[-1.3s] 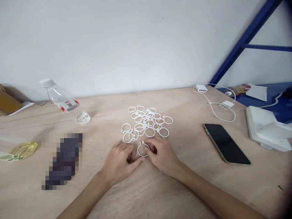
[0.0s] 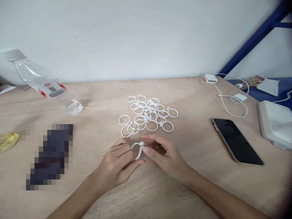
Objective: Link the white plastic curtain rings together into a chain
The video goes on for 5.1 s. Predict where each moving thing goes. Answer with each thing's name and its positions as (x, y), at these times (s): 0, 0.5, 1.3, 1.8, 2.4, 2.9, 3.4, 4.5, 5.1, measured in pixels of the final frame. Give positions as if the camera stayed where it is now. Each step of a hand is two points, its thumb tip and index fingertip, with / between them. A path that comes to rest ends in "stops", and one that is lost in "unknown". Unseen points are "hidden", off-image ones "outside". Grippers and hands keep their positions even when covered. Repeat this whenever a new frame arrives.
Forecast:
white plastic curtain ring: (137, 151) (135, 154) (128, 147) (130, 156) (131, 156) (131, 157) (120, 153) (139, 168) (139, 168)
white plastic curtain ring: (126, 131) (126, 131) (126, 131) (126, 131) (126, 131) (126, 131) (126, 131) (124, 139) (128, 145)
left hand: (141, 159)/(135, 166) (139, 160)/(137, 150) (124, 143)/(121, 156) (134, 153)/(130, 163) unknown
right hand: (143, 149)/(140, 140) (145, 147)/(141, 147) (173, 122)/(170, 149) (141, 149)/(142, 166) (141, 146)/(141, 161) (143, 147)/(141, 162) (134, 135)/(129, 134) (135, 139)/(131, 142) (146, 119)/(141, 124)

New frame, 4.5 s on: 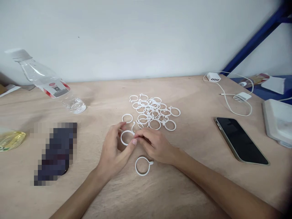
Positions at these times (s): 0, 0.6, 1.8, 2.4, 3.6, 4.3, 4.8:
white plastic curtain ring: (127, 137) (130, 143) (127, 147) (140, 156) (142, 153) stops
white plastic curtain ring: (137, 128) (137, 128) (137, 128) (141, 127) (130, 141) (129, 147) (130, 148)
left hand: (133, 137)/(126, 123) (136, 141)/(132, 144) (132, 142)/(126, 154) (146, 157)/(142, 149) (133, 140)/(131, 150) (134, 143)/(136, 153) (134, 144)/(131, 155)
right hand: (138, 137)/(134, 140) (149, 118)/(144, 123) (140, 132)/(141, 143) (142, 133)/(140, 137) (140, 129)/(138, 137) (137, 132)/(138, 147) (139, 131)/(140, 142)

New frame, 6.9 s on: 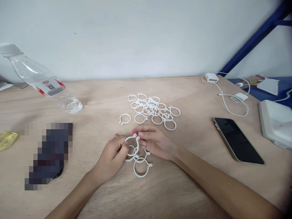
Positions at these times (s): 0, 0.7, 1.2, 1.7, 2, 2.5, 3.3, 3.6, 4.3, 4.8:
white plastic curtain ring: (132, 145) (128, 145) (124, 145) (124, 147) (124, 146) (130, 145) (137, 153) stops
white plastic curtain ring: (140, 119) (140, 119) (140, 119) (140, 119) (140, 119) (137, 124) (127, 142) (128, 141) (126, 144) (126, 145)
left hand: (130, 140)/(129, 155) (132, 144)/(128, 151) (127, 141)/(124, 152) (127, 141)/(124, 154) (128, 142)/(123, 154) (135, 148)/(134, 141) (124, 136)/(120, 152) (125, 135)/(123, 149) (127, 140)/(127, 151) (129, 141)/(133, 151)
right hand: (138, 133)/(133, 132) (134, 134)/(136, 138) (136, 130)/(132, 137) (130, 136)/(136, 149) (134, 132)/(136, 143) (140, 127)/(137, 128) (135, 145)/(130, 130) (134, 137)/(129, 135) (135, 134)/(134, 141) (133, 136)/(137, 148)

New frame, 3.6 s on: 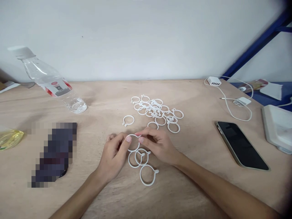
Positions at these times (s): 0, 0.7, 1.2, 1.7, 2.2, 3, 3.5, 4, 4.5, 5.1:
white plastic curtain ring: (129, 120) (129, 120) (129, 120) (129, 120) (135, 126) (135, 139) (129, 138) (129, 143) (130, 142) (134, 148)
white plastic curtain ring: (153, 127) (153, 127) (153, 127) (153, 127) (153, 127) (153, 127) (153, 127) (153, 127) (148, 123) (146, 124)
left hand: (129, 136)/(127, 150) (132, 142)/(131, 153) (134, 142)/(136, 152) (135, 146)/(135, 149) (139, 150)/(137, 142) (134, 143)/(134, 151) (134, 141)/(128, 138) (132, 140)/(132, 149) (133, 139)/(134, 145) (137, 149)/(139, 142)
right hand: (138, 139)/(133, 136) (140, 136)/(139, 143) (137, 138)/(141, 150) (135, 126)/(127, 122) (140, 130)/(137, 131) (142, 132)/(138, 136) (137, 138)/(137, 141) (138, 138)/(139, 145) (149, 130)/(146, 128) (149, 130)/(146, 129)

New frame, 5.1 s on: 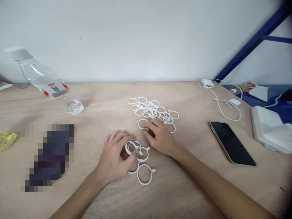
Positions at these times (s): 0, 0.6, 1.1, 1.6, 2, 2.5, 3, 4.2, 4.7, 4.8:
white plastic curtain ring: (131, 148) (124, 147) stops
white plastic curtain ring: (143, 124) (134, 136) (134, 140) (135, 145) stops
white plastic curtain ring: (157, 121) (157, 121) (157, 121) (140, 128) (132, 136) (128, 141) (132, 135) (133, 137) (131, 132) (132, 133)
left hand: (135, 149)/(136, 143) (131, 139)/(129, 129) (132, 140)/(133, 134) (130, 138)/(134, 137) (129, 141)/(134, 145) (135, 145)/(132, 148) (130, 143)/(126, 141) (138, 133)/(134, 141) (133, 129)/(136, 132) (134, 131)/(138, 131)
right hand: (147, 131)/(143, 130) (143, 135)/(138, 135) (153, 124)/(151, 124) (144, 135)/(141, 138) (137, 148)/(133, 149) (137, 138)/(136, 142) (138, 133)/(136, 137) (141, 130)/(143, 142) (146, 122)/(145, 124) (146, 122)/(145, 126)

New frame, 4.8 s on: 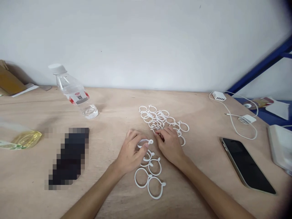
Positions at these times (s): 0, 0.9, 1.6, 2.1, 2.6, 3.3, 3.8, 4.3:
white plastic curtain ring: (144, 144) hidden (154, 142) stops
white plastic curtain ring: (158, 129) (149, 140) (149, 145) (149, 146) (147, 148) hidden hidden hidden
white plastic curtain ring: hidden (162, 125) (162, 125) (162, 125) (161, 126) (157, 132) (149, 138) (147, 143)
left hand: (146, 142)/(149, 142) (150, 144)/(147, 138) (150, 144)/(143, 153) (148, 146)/(145, 155) (150, 148)/(145, 154) (151, 146)/(148, 128) (148, 139)/(148, 142) (142, 134)/(143, 142)
right hand: (157, 133)/(156, 136) (154, 142)/(153, 149) (155, 138)/(152, 147) (153, 140)/(155, 149) (160, 132)/(157, 127) (159, 138)/(157, 139) (154, 143)/(151, 146) (157, 138)/(153, 140)

